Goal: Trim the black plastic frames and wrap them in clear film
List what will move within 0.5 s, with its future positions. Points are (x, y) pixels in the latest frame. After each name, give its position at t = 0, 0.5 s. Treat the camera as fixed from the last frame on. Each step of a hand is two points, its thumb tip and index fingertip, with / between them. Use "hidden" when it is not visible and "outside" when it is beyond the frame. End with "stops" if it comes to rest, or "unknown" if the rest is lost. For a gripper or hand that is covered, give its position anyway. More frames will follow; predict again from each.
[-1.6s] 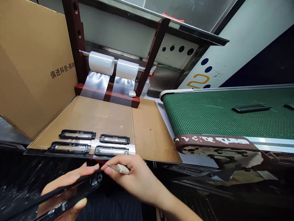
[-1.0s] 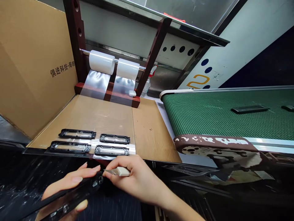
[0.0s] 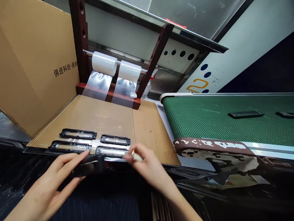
silver utility knife: (136, 157) (148, 133)
black plastic frame: (86, 181) (95, 172)
right hand: (121, 160)/(128, 158) (148, 137)/(144, 136)

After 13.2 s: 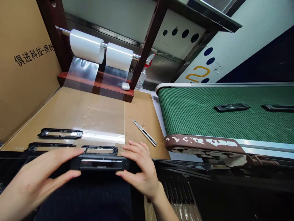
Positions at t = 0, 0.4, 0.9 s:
black plastic frame: (100, 163) (104, 141) (103, 138)
left hand: (74, 175)/(80, 152) (85, 149)/(87, 130) (79, 145)/(81, 124)
right hand: (116, 172)/(121, 156) (118, 147)/(122, 136) (118, 144)/(122, 131)

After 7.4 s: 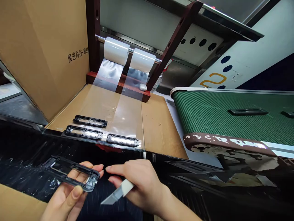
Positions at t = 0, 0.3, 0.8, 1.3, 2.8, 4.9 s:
silver utility knife: (123, 189) (115, 196) (134, 179) (158, 127) (162, 127) (162, 127)
black plastic frame: (71, 173) (72, 173) (75, 171) (108, 163) hidden hidden
left hand: (82, 176)/(88, 162) (86, 177)/(91, 165) (91, 172)/(92, 160) (95, 171)/(99, 151) (50, 157)/(50, 151) unknown
right hand: (110, 180)/(108, 172) (104, 181)/(101, 177) (124, 171)/(116, 171) (151, 131)/(151, 124) (96, 149)/(96, 143) (137, 133)/(138, 123)

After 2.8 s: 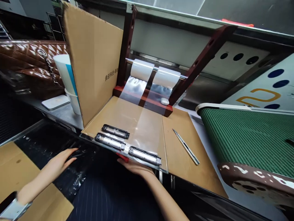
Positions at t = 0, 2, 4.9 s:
right hand: (116, 158)/(116, 152) (160, 150)/(161, 140) (173, 207)/(176, 179)

